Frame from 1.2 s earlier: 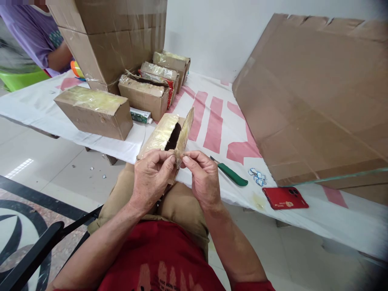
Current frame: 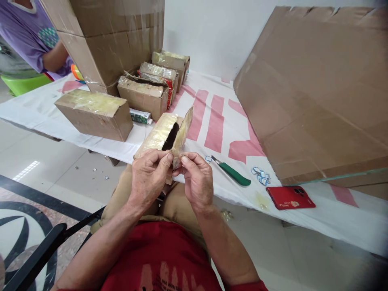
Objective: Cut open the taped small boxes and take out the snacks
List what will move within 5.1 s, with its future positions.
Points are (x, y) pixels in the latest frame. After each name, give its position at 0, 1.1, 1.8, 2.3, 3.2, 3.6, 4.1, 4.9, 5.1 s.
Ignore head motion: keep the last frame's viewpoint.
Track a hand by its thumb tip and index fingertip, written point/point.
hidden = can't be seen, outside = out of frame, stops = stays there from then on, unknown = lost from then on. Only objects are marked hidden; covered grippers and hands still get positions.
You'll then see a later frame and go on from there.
small cardboard box with yellowish tape: (162, 145) (162, 145) (163, 145) (163, 144) (166, 142) (165, 139) (160, 137) (164, 137) (167, 140)
left hand: (171, 154)/(174, 161) (175, 163)/(167, 169) (169, 159)/(169, 170) (164, 157)/(167, 168) (163, 154)/(166, 149) (169, 147)/(171, 155) (166, 146)/(168, 155) (174, 147)/(174, 145) (175, 145)/(172, 152)
right hand: (180, 157)/(180, 157) (179, 159)/(180, 159) (179, 156)/(177, 156) (180, 156)/(179, 158) (175, 150)/(175, 158) (175, 149)/(174, 157) (175, 153)/(173, 156) (180, 145)/(181, 153) (180, 145)/(181, 154)

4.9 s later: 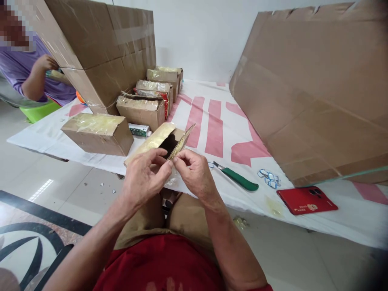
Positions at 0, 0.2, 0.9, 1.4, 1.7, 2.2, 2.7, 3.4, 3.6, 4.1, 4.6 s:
small cardboard box with yellowish tape: (158, 152) (161, 155) (162, 149) (162, 148) (161, 146) (162, 149) (162, 159) (173, 160) (171, 164) (177, 161) (175, 162)
left hand: (168, 161)/(169, 159) (169, 159)/(168, 165) (170, 153)/(167, 157) (167, 151)/(160, 154) (164, 148)/(157, 152) (164, 147)/(157, 155) (181, 145)/(178, 147) (190, 151)/(187, 153) (192, 153)/(191, 158) (186, 151)/(188, 156) (204, 152)/(193, 152)
right hand: (174, 158)/(176, 166) (174, 159)/(176, 167) (176, 160)/(178, 166) (174, 143)/(177, 158) (173, 144)/(175, 155) (173, 149)/(176, 159) (180, 146)/(187, 157) (185, 144)/(200, 154) (188, 153)/(198, 157) (198, 153)/(203, 159) (198, 152)/(201, 159)

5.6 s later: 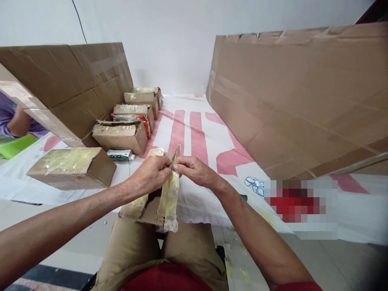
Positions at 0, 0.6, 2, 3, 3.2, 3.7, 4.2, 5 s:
small cardboard box with yellowish tape: (154, 191) (149, 194) (146, 191) (138, 194) (141, 193) (148, 189) (149, 189) (159, 190)
left hand: (169, 170)/(169, 176) (177, 171)/(169, 172) (170, 159)/(166, 167) (168, 156)/(163, 162) (168, 156)/(165, 164) (162, 151)/(159, 159) (162, 146)/(157, 153) (165, 142)/(160, 154)
right hand: (170, 166)/(180, 173) (173, 168)/(183, 175) (170, 158)/(178, 167) (169, 160)/(174, 168) (168, 152)/(171, 165) (174, 154)/(174, 163) (172, 154)/(173, 165) (169, 152)/(166, 154)

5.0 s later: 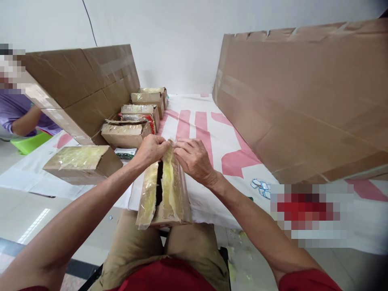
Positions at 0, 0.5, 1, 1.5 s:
small cardboard box with yellowish tape: (164, 188) (156, 194) (155, 197) (163, 193)
left hand: (170, 141)/(165, 153) (193, 144)/(173, 155) (175, 146)/(166, 156) (172, 152)/(174, 153)
right hand: (174, 151)/(171, 153) (179, 158)/(174, 161) (181, 169)/(174, 167) (181, 167)/(181, 172)

